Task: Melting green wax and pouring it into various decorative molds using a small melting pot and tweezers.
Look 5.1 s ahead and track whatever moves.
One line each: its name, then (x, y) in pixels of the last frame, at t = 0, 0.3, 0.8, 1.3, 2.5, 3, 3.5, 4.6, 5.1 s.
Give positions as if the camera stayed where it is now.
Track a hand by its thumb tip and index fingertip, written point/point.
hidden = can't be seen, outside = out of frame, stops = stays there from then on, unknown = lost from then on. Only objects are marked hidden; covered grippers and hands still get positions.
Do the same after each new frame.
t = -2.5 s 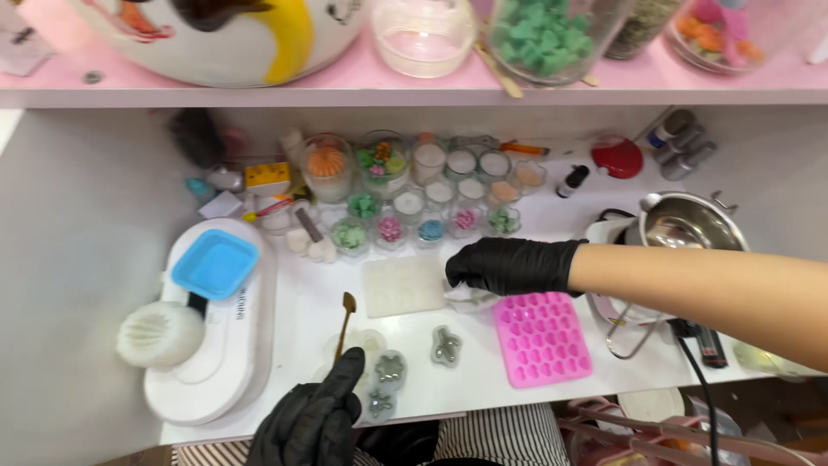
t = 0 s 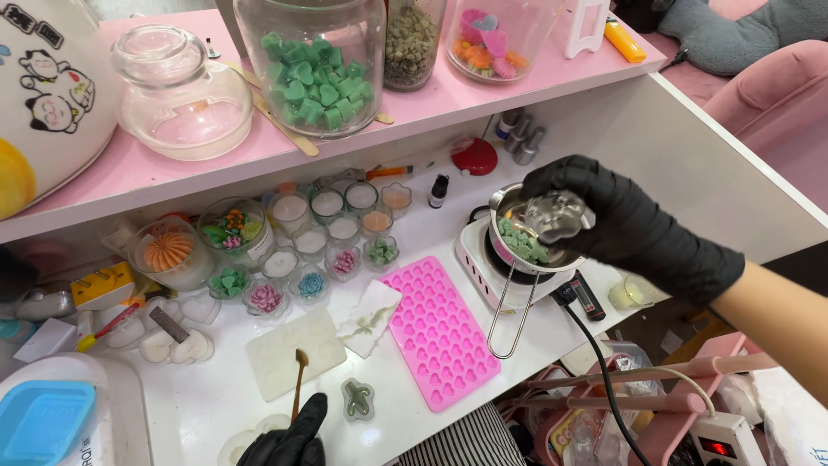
gold long-handled spoon: hidden (277, 391) (240, 439) (214, 436) (528, 224) stops
clear flower-shaped glass cup: (556, 216) (472, 254) (247, 328) (200, 342) (222, 322) stops
small cactus silicone mold: (357, 400) (357, 400) (357, 400) (357, 400) (357, 400) (357, 400) (357, 400) (346, 377) (312, 381)
right hand: (543, 242)/(534, 190) (471, 299)/(445, 231) (276, 347)/(219, 318) (254, 361)/(195, 342) (612, 217)/(597, 210) (486, 412)/(468, 392) (397, 353)/(393, 342) (383, 373)/(377, 358) (356, 374)/(344, 355)

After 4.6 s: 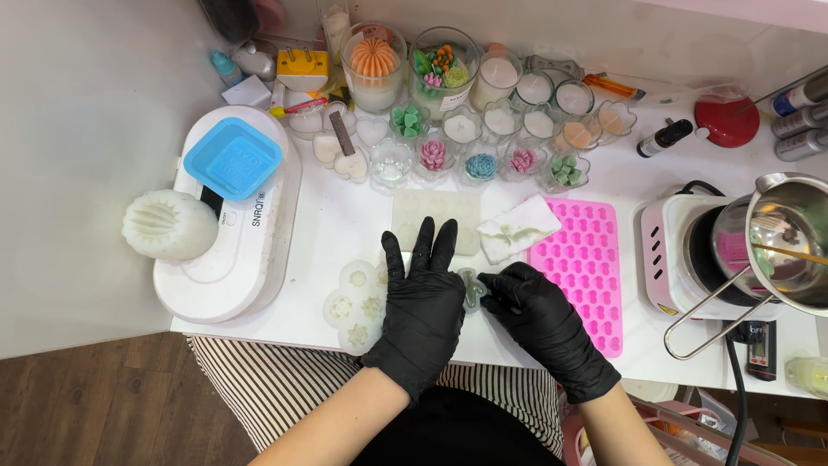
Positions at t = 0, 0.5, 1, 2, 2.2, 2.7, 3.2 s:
small cactus silicone mold: (471, 290) (445, 275) (372, 252) (359, 236) (353, 236) (345, 228) (334, 210)
left hand: (449, 305)/(449, 304) (427, 291)/(427, 282) (364, 273)/(363, 259) (341, 274)/(328, 217) (327, 287)/(317, 256) (316, 348)/(306, 321) (318, 341)/(308, 314)
right hand: (488, 305)/(490, 288) (472, 292)/(469, 268) (410, 264)/(404, 243) (385, 248)/(380, 224) (380, 246)/(376, 223) (369, 238)/(370, 217) (384, 236)/(377, 207)

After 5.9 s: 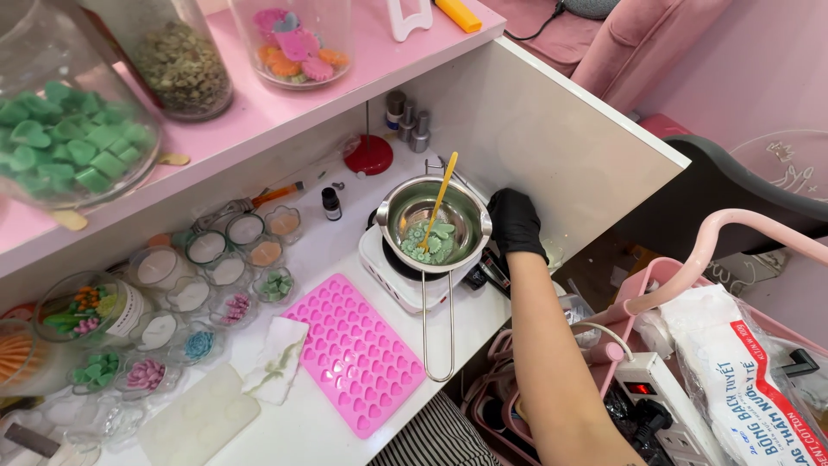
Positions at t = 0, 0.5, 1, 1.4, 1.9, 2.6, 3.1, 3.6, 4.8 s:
curved metal tweezers: hidden (526, 161) outside outside outside outside outside outside outside
right hand: (491, 207)/(495, 205) (526, 193)/(533, 191) outside outside outside outside outside outside outside

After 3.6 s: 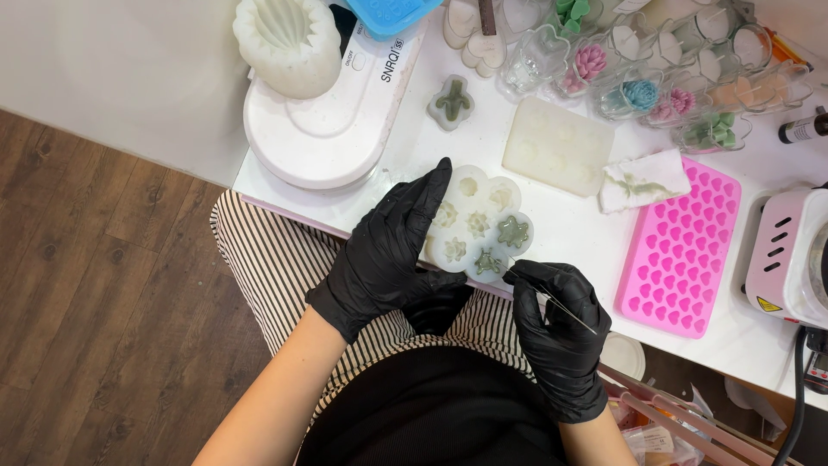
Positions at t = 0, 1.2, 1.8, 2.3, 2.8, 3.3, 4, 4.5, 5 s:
curved metal tweezers: (554, 300) (554, 321) (568, 301) (569, 302) (618, 350) (580, 333) (558, 320) stops
left hand: (458, 279)/(445, 165) (458, 275)/(447, 163) (461, 277)/(449, 166) (492, 321)/(509, 255) (507, 371)/(509, 350) (451, 262)/(442, 254) (419, 212)/(436, 195) (421, 215)/(440, 200) (420, 214)/(438, 202)
right hand: (522, 283)/(521, 267) (534, 303)/(530, 285) (535, 281)/(540, 263) (549, 296)/(548, 282) (615, 354)/(587, 349) (554, 323)/(557, 304) (534, 305)/(544, 281) stops

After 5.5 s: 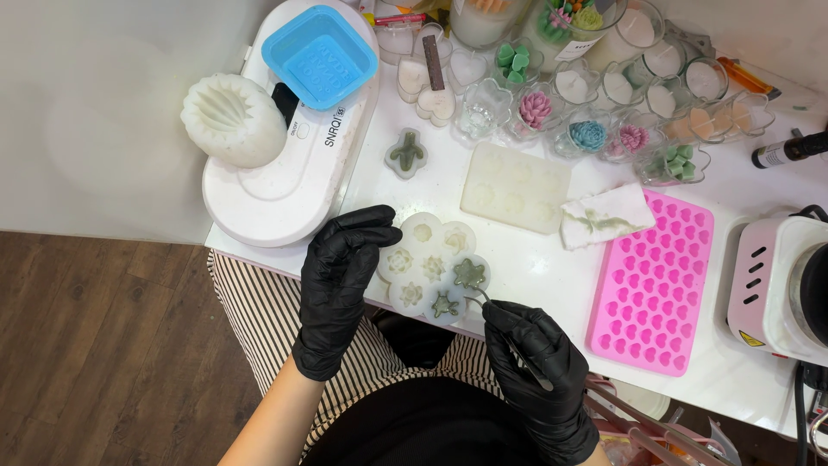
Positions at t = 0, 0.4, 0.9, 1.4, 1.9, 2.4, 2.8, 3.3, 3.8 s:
curved metal tweezers: (512, 340) (514, 334) (522, 335) (519, 332) (520, 330) (525, 324) (532, 327) (544, 317) (521, 315)
left hand: (376, 251)/(390, 236) (375, 251)/(389, 235) (380, 253)/(392, 238) (379, 254)/(390, 238) (381, 255)/(392, 237) (387, 258)/(396, 241) (460, 305)/(477, 268) (462, 293)/(461, 272) (463, 286)/(474, 263)
right hand: (494, 326)/(495, 304) (493, 317)/(497, 297) (501, 318)/(505, 299) (496, 317)/(500, 296) (495, 314)/(502, 294) (498, 315)/(526, 301) (504, 313)/(528, 295) (515, 309)/(522, 285) (506, 308)/(514, 285)

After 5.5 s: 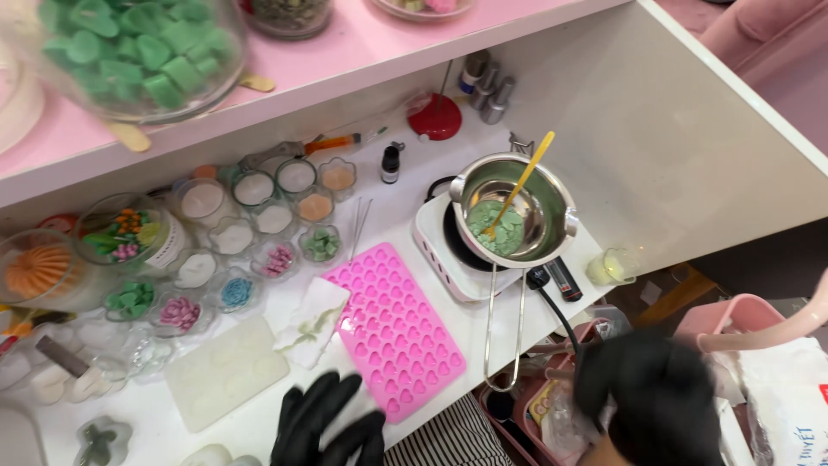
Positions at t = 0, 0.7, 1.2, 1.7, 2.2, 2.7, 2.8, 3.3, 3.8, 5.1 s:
gold long-handled spoon: (519, 185) (534, 187) (577, 184) (573, 182) (538, 209) (557, 210) (550, 220) (564, 199) (565, 191) (562, 216)
pale green wax pieces: (495, 227) (495, 227) (506, 221) (503, 220) (502, 228) (504, 223) (498, 232) (516, 223) (501, 225) (500, 226)
left hand: (379, 422)/(381, 407) (383, 387)/(387, 365) (378, 379)/(379, 363) (379, 380)/(379, 362) (378, 381)/(378, 364) (379, 381)/(378, 363) (386, 383)/(385, 364) (372, 362)/(346, 319) (370, 348)/(327, 309) (370, 353)/(338, 308)
right hand: (570, 340)/(561, 326) (569, 152)/(564, 146) (613, 160)/(599, 158) (619, 169)/(607, 167) (575, 206)/(574, 193) (601, 193)/(596, 193) (600, 199)/(597, 193) (596, 188)/(589, 184) (601, 183)/(592, 171) (597, 194)/(586, 185)

